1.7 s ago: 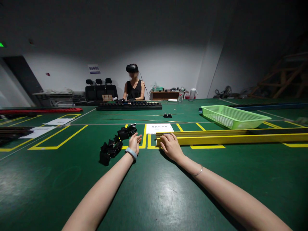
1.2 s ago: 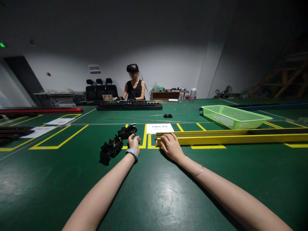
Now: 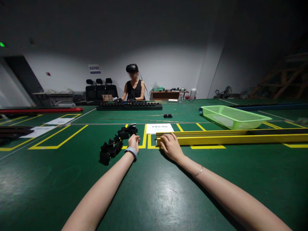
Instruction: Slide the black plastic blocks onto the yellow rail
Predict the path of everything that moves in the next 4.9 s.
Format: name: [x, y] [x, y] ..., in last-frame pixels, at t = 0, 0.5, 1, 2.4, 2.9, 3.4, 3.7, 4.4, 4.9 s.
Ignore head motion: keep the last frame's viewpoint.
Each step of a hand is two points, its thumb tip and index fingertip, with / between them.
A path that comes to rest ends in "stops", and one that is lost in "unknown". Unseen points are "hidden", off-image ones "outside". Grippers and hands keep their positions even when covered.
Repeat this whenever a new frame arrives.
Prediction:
black plastic block: hidden [141, 134] [141, 133] [145, 134] [145, 136] [145, 136] stops
left hand: [138, 136]/[136, 137] [140, 137]/[140, 134] [144, 139]/[139, 132] [147, 141]/[148, 138] [147, 141]/[147, 140] stops

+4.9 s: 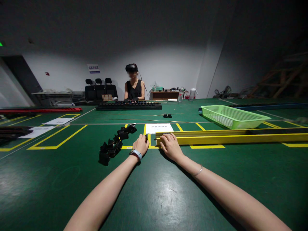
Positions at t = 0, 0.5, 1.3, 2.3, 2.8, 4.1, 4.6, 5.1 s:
black plastic block: [146, 138] [146, 138] [146, 138] [145, 138] [145, 139] [150, 135] [151, 136] [153, 136]
left hand: [149, 141]/[147, 141] [149, 141]/[146, 139] [149, 139]/[147, 136] [149, 138]/[144, 137] [151, 140]/[146, 137] [153, 136]/[152, 132] [154, 140]/[151, 132] [156, 140]/[151, 132]
right hand: [162, 142]/[160, 138] [161, 142]/[160, 138] [162, 142]/[160, 138] [166, 138]/[167, 135] [170, 135]/[170, 134] [161, 148]/[158, 148] stops

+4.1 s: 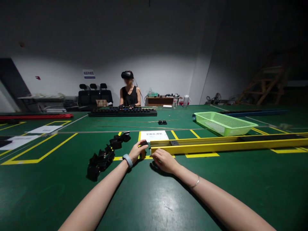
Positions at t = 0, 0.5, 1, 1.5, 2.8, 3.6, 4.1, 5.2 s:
black plastic block: [144, 144] [144, 145] [147, 146] [147, 145] [147, 145] [148, 144] [152, 145] hidden
right hand: [155, 159]/[152, 159] [155, 160]/[152, 160] [154, 161]/[153, 161] [154, 161]/[152, 161] [154, 160]/[152, 160] [154, 161]/[152, 160] [154, 161]/[152, 160] [156, 155]/[153, 151]

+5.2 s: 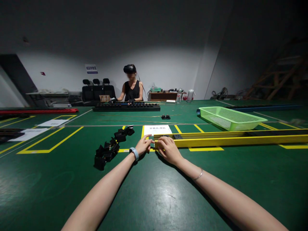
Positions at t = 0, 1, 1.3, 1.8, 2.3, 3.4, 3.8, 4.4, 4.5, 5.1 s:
black plastic block: hidden hidden hidden hidden [125, 134] [145, 136] [149, 138] stops
left hand: [153, 139]/[152, 135] [144, 136]/[144, 134] [131, 136]/[131, 132] [131, 139]/[126, 134] [132, 140]/[131, 135] [149, 140]/[145, 131] [151, 142]/[147, 133] [152, 142]/[149, 134] stops
right hand: [160, 148]/[157, 143] [161, 144]/[162, 138] [160, 144]/[162, 137] [161, 144]/[163, 137] [159, 146]/[160, 139] [157, 155]/[154, 151] [156, 156]/[156, 155] stops

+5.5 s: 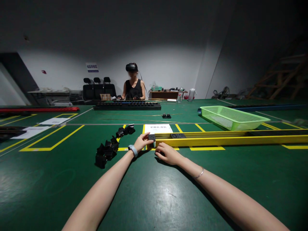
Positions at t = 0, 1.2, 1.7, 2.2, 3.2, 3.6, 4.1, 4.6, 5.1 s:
long yellow rail: [231, 138] [231, 138] [231, 138] [231, 138] [232, 138] [234, 137] [221, 139] [215, 139] [219, 139]
black plastic block: [175, 135] [175, 135] [175, 135] [175, 135] [175, 135] [175, 135] [149, 137] stops
black plastic block: [152, 137] [156, 137] [157, 137] [162, 136] [164, 135] hidden hidden hidden hidden
black plastic block: [181, 135] [181, 135] [181, 135] [181, 135] [181, 135] [181, 135] [157, 136] stops
left hand: [153, 141]/[151, 133] [153, 142]/[150, 131] [154, 143]/[152, 131] [156, 145]/[157, 139] [157, 148]/[159, 144] [158, 144]/[160, 141] [133, 145]/[136, 143] stops
right hand: [157, 154]/[156, 154] [157, 154]/[156, 154] [157, 154]/[156, 154] [159, 151]/[157, 150] [159, 146]/[157, 139] [159, 147]/[156, 141] [133, 148]/[131, 141] [131, 147]/[131, 141] [132, 146]/[133, 139]

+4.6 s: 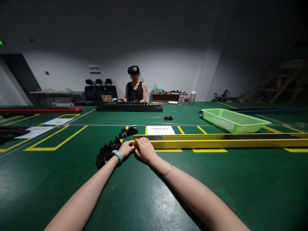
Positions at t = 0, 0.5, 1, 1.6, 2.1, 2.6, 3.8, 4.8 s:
long yellow rail: [219, 141] [223, 141] [228, 142] stops
black plastic block: [152, 138] [152, 138] [152, 138] [163, 138] [167, 139] [172, 138] [180, 138] [187, 139]
black plastic block: [159, 138] [159, 138] [159, 138] [169, 138] [174, 139] [178, 138] [187, 138] [193, 139]
right hand: [135, 148]/[135, 142] [136, 147]/[137, 140] [139, 147]/[141, 139] [143, 146]/[145, 138] [148, 146]/[149, 138] [153, 146]/[154, 138] [163, 145]/[162, 139] [169, 145]/[168, 138]

